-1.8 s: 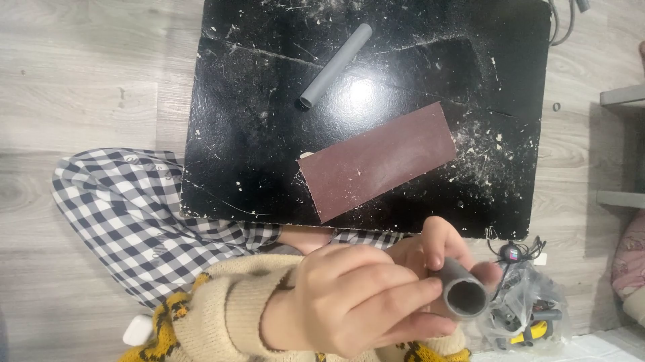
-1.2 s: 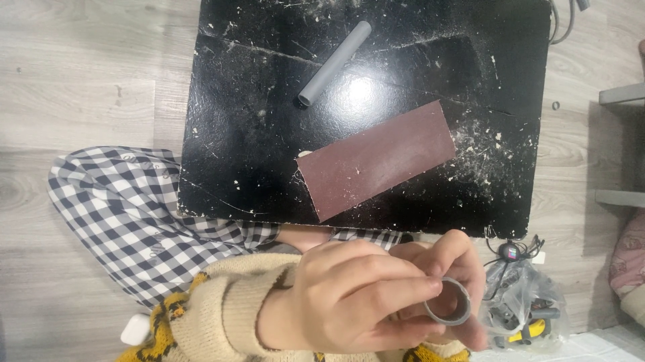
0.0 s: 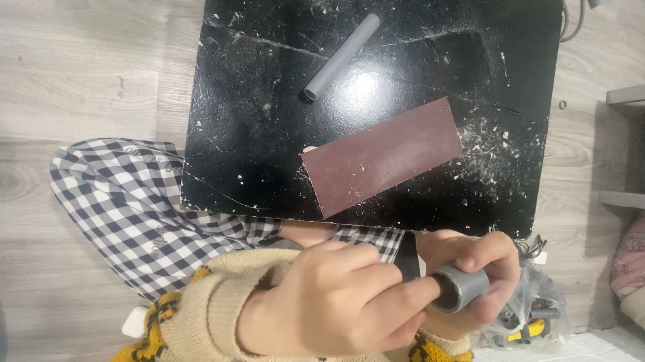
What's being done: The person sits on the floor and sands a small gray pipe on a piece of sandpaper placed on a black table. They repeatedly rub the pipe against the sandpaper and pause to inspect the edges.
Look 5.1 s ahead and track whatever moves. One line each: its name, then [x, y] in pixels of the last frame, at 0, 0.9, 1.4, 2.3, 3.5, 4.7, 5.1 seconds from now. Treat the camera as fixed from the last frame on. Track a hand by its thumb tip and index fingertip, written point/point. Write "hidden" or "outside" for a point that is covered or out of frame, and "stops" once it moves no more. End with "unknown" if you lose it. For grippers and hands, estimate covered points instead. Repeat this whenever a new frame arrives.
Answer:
short gray pipe piece: [460, 288] [456, 277] [469, 277] [426, 174] [433, 160] [441, 123] [425, 121]
left hand: [416, 296]/[432, 281] [420, 344]/[443, 295] [397, 264]/[435, 260] [370, 165]/[379, 163] [352, 215]/[339, 154] [347, 214]/[334, 147] [346, 212]/[333, 146]
right hand: [479, 298]/[464, 268] [482, 300]/[465, 260] [505, 304]/[480, 260] [417, 172]/[432, 168] [419, 159]/[442, 148] [421, 125]/[444, 118] [404, 119]/[420, 112]

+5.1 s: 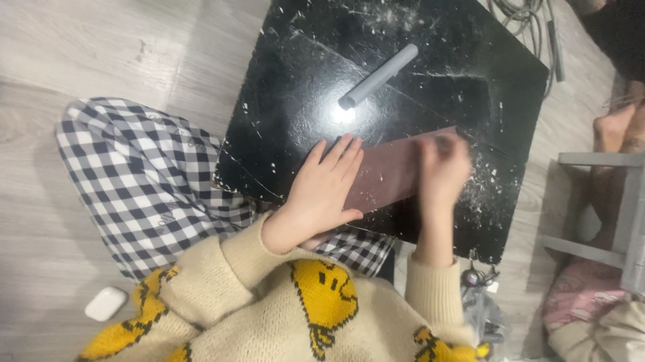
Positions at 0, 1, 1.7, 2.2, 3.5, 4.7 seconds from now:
short gray pipe piece: [441, 147] [460, 157] [372, 194] [387, 198] [448, 166] [428, 138]
right hand: [423, 141]/[438, 138] [444, 151]/[459, 151] [352, 194]/[373, 185] [364, 198]/[385, 189] [427, 158]/[446, 158] [403, 136]/[424, 132]

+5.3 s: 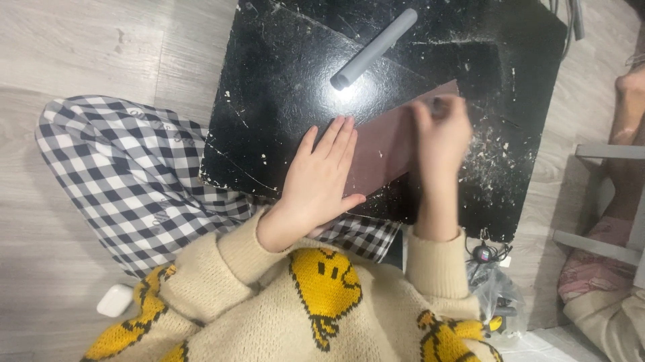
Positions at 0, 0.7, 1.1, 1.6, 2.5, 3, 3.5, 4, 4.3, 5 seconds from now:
short gray pipe piece: [437, 107] [404, 121] [455, 124] [416, 166] [389, 128] [410, 123] [428, 126] [426, 145] [373, 152] [374, 151]
right hand: [410, 104]/[435, 101] [378, 118]/[402, 112] [434, 120]/[456, 117] [391, 166]/[414, 158] [359, 127]/[379, 122] [387, 119]/[407, 116] [406, 122]/[426, 120] [405, 140]/[424, 139] [354, 145]/[374, 138] [349, 149]/[369, 141]

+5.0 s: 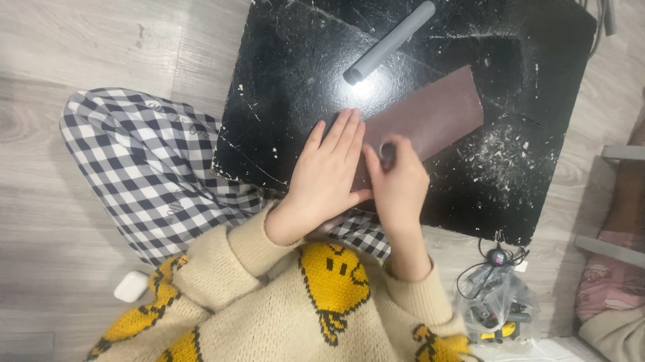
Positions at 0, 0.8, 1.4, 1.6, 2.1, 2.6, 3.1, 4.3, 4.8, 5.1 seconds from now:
short gray pipe piece: [388, 152] [398, 173] [413, 168] [462, 121] [438, 158] [403, 172] [450, 103] [478, 118] [478, 187] [485, 244]
left hand: [374, 197]/[364, 126] [373, 196]/[362, 125] [376, 196]/[363, 126] [375, 198]/[363, 129] [375, 197]/[363, 127] [374, 198]/[363, 128] [375, 196]/[360, 129] [375, 199]/[365, 131] [380, 190]/[383, 145] [434, 268]/[433, 250]
right hand: [364, 149]/[384, 141] [382, 176]/[400, 165] [392, 166]/[411, 158] [440, 115]/[460, 112] [414, 157]/[432, 152] [380, 172]/[399, 162] [426, 102]/[447, 96] [457, 115]/[477, 111] [516, 183]/[470, 173] [525, 241]/[466, 238]

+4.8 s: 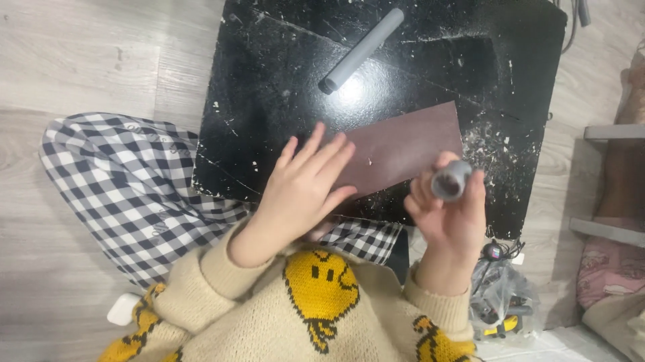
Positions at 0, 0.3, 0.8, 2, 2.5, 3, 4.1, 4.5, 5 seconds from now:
short gray pipe piece: [450, 181] [451, 237] [451, 255] [456, 250] [455, 258] [443, 246] [452, 237] [455, 247] [457, 248]
left hand: [357, 191]/[355, 146] [401, 264]/[400, 247] [433, 266]/[423, 252] [426, 275]/[426, 255] [410, 240]/[409, 256] [399, 264]/[421, 241] [401, 316]/[453, 253] [400, 323]/[457, 256] [396, 312]/[460, 249]
right hand: [485, 174]/[442, 167] [486, 231]/[434, 232] [468, 256]/[430, 237] [486, 254]/[443, 236] [464, 259]/[438, 240] [465, 249]/[424, 233] [473, 248]/[459, 227] [474, 273]/[477, 251] [453, 248]/[481, 262]

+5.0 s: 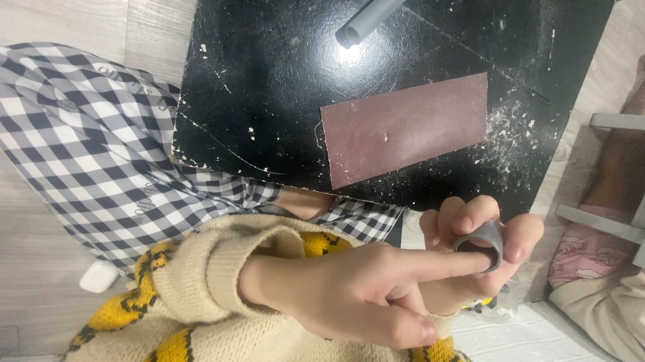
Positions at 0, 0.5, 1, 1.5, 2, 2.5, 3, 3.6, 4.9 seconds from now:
short gray pipe piece: [480, 246] [487, 234] [491, 229] [486, 228] [483, 226] [482, 226] [480, 225] [480, 221] [451, 137]
left hand: [430, 330]/[496, 256] [419, 235]/[465, 252] [436, 219]/[464, 217] [430, 210]/[453, 205] [432, 204]/[448, 201] [430, 207]/[444, 201] [422, 177]/[415, 181] [375, 141]/[377, 167] [358, 171]/[363, 125]
right hand: [474, 246]/[506, 265] [470, 251]/[506, 251] [477, 249]/[515, 242] [473, 245]/[512, 241] [471, 240]/[508, 239] [469, 241]/[507, 238] [471, 241]/[505, 239] [470, 237]/[506, 233] [442, 144]/[459, 124]

